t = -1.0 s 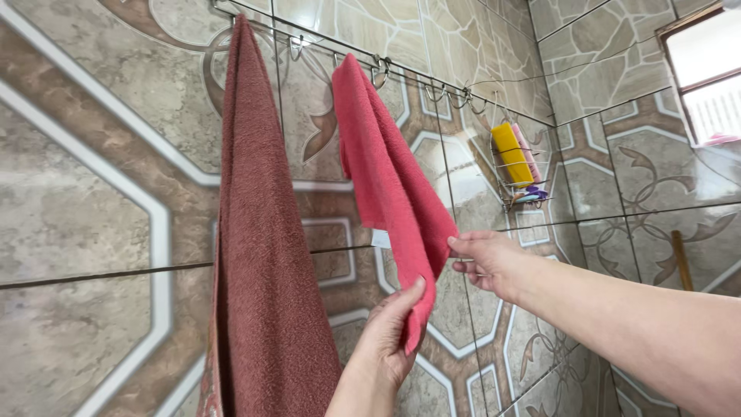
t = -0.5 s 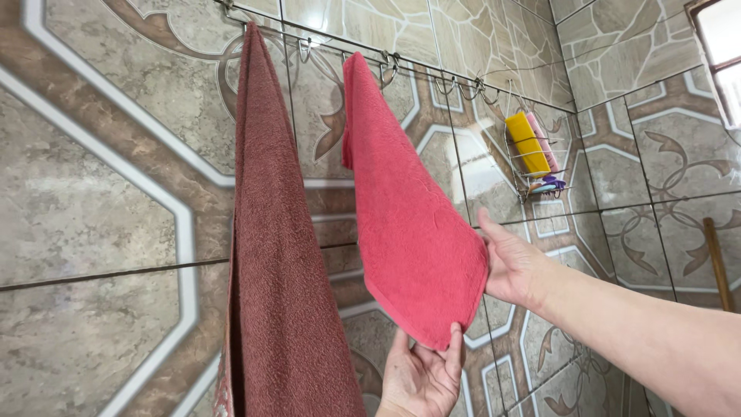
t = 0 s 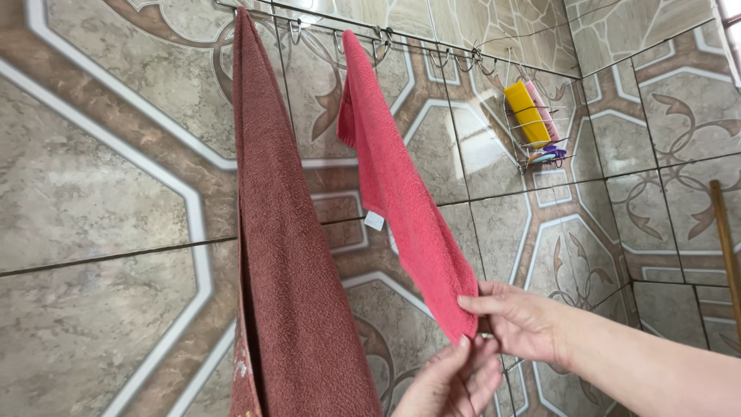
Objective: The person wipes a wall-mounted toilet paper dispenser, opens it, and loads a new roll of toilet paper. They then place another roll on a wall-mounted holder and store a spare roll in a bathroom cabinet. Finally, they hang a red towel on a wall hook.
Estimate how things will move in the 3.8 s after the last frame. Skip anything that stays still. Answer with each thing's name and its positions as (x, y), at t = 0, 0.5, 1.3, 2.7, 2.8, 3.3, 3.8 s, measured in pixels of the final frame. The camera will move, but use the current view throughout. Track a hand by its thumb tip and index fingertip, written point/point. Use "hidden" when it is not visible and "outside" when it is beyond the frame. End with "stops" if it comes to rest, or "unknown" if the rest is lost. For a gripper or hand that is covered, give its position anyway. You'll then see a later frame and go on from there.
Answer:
pinkish-red hand towel: (399, 195) (378, 195) (378, 195) hidden hidden hidden hidden
left hand: (462, 344)/(476, 342) outside unknown
right hand: (462, 300)/(451, 293) (506, 352)/(500, 340) (467, 309)/(470, 303) unknown

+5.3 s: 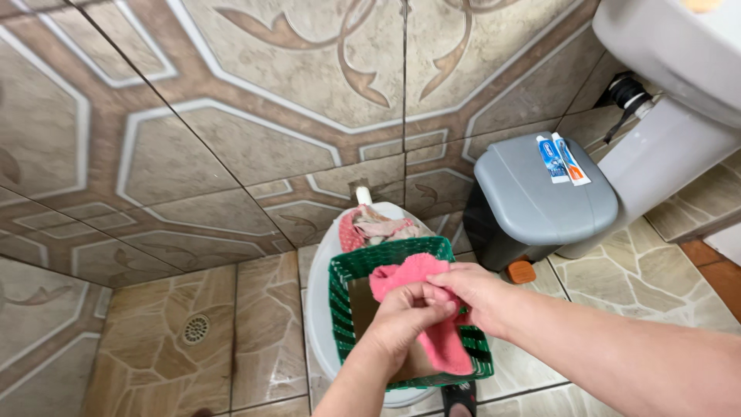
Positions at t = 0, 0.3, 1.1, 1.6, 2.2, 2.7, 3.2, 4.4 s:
pinkish-red hand towel: (431, 310) (444, 286) (389, 252) (384, 258) (373, 233) (394, 259) (385, 322) (519, 235)
left hand: (445, 306)/(443, 300) (367, 217)/(380, 243) (384, 246)/(388, 203) (335, 153)/(369, 165) (117, 117)/(156, 127) (110, 47)/(145, 89) unknown
right hand: (433, 277)/(427, 279) (443, 250)/(414, 230) (434, 139)/(408, 155) (341, 60)/(326, 127) (635, 20)/(579, 35) (480, 17)/(452, 43) outside/(282, 64) outside

